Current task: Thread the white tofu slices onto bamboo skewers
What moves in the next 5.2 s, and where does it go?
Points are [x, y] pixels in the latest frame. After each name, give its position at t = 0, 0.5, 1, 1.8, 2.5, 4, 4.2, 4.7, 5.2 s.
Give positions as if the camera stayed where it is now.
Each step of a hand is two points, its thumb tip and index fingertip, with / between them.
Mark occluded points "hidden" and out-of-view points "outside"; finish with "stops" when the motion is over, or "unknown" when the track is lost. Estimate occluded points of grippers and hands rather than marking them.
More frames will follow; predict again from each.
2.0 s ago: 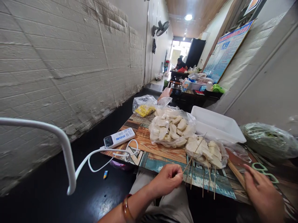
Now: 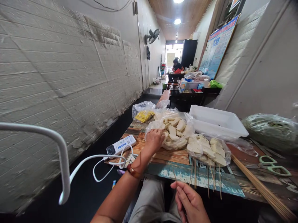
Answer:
bamboo skewer: [176, 182] [178, 182] [187, 174] [189, 181] [189, 181] [190, 188] stops
large white tofu slice: hidden [166, 134] [176, 150] [179, 152] [178, 155] [181, 168] [182, 169] [183, 173] [183, 173]
left hand: [164, 137]/[164, 134] [168, 136]/[166, 134] [175, 148]/[178, 144] [180, 152]/[181, 148] [182, 157]/[181, 149] [184, 168]/[185, 167] [185, 170]/[186, 171] [186, 173]/[186, 178] [184, 174]/[185, 167]
right hand: [177, 186]/[170, 190] [178, 184]/[172, 189] [187, 186]/[183, 174] [190, 190]/[186, 176] [190, 189]/[185, 175] [191, 196]/[185, 191] stops

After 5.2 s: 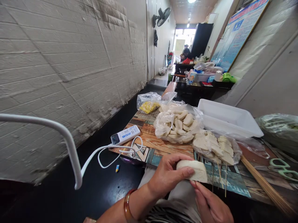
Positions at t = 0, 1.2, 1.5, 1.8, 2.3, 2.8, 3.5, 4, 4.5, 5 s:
bamboo skewer: [196, 185] [197, 186] [196, 186] [190, 179] [197, 175] [197, 175] [200, 175] [201, 179] [195, 180] [194, 178]
large white tofu slice: [193, 170] [194, 173] [195, 172] [188, 166] [196, 164] [195, 164] [199, 164] [200, 167] [192, 167] [191, 167]
medium white tofu slice: hidden hidden hidden hidden hidden hidden [182, 134] [181, 143] [184, 144] [186, 146]
left hand: [195, 172]/[195, 164] [198, 173]/[197, 171] [197, 177]/[196, 162] [192, 163]/[194, 160] [183, 135]/[185, 134] [182, 133]/[181, 129] [184, 134]/[179, 131] [186, 147]/[184, 136] [187, 143]/[189, 140] [189, 145]/[189, 141]
right hand: [196, 191]/[189, 185] [196, 191]/[190, 186] [194, 188]/[189, 185] [190, 185]/[184, 180] [197, 183]/[191, 176] [197, 184]/[191, 177] [200, 183]/[194, 177] [201, 188]/[194, 179] [195, 190]/[188, 181] [194, 189]/[188, 179]

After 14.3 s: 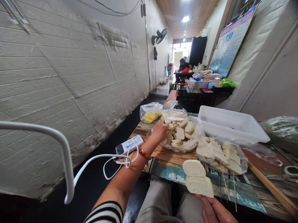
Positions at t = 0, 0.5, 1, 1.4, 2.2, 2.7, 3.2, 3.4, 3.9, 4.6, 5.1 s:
small white tofu slice: hidden [173, 125] [183, 149] [184, 151] [181, 152] [188, 155] [186, 153] [186, 152] [186, 154] [188, 156] [185, 157]
left hand: [167, 131]/[168, 129] [175, 125]/[174, 129] [180, 147]/[180, 143] [182, 152]/[180, 145] [180, 152]/[177, 147] [185, 156]/[186, 149] [184, 152]/[185, 146] [185, 151]/[185, 146] [187, 155]/[186, 147] [181, 149]/[186, 148] [185, 155]/[186, 149]

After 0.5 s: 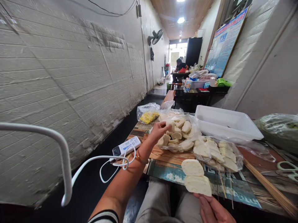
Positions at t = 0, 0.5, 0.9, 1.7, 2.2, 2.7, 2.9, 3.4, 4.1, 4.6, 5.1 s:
small white tofu slice: [169, 126] [180, 150] [181, 151] [178, 152] [184, 155] [183, 154] [183, 153] [183, 155] [184, 156] [182, 157] [183, 158]
left hand: [172, 125]/[171, 130] [177, 148]/[177, 144] [179, 153]/[177, 146] [177, 152]/[174, 147] [182, 157]/[183, 150] [181, 153]/[182, 146] [181, 152]/[182, 146] [183, 156]/[182, 148] [177, 150]/[183, 148] [182, 155]/[182, 150] [184, 156]/[185, 153]

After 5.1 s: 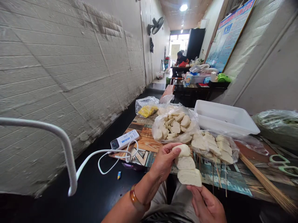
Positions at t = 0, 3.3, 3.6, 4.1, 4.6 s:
bamboo skewer: [191, 186] [193, 190] [192, 188] [188, 180] [188, 179]
large white tofu slice: [189, 177] [192, 180] [190, 179] [187, 170] [184, 168]
medium white tofu slice: [185, 164] [188, 169] [187, 167] [183, 157] [181, 156]
small white tofu slice: [182, 151] [185, 157] [182, 153] [180, 147] [178, 146]
left hand: [183, 149]/[184, 146] [187, 159]/[189, 152] [182, 153]/[183, 144] [170, 139]/[186, 145] [172, 140]/[183, 144]
right hand: [190, 187]/[185, 194] [193, 189]/[190, 199] [191, 188]/[189, 198] [188, 179]/[184, 182] [189, 187]/[182, 186]

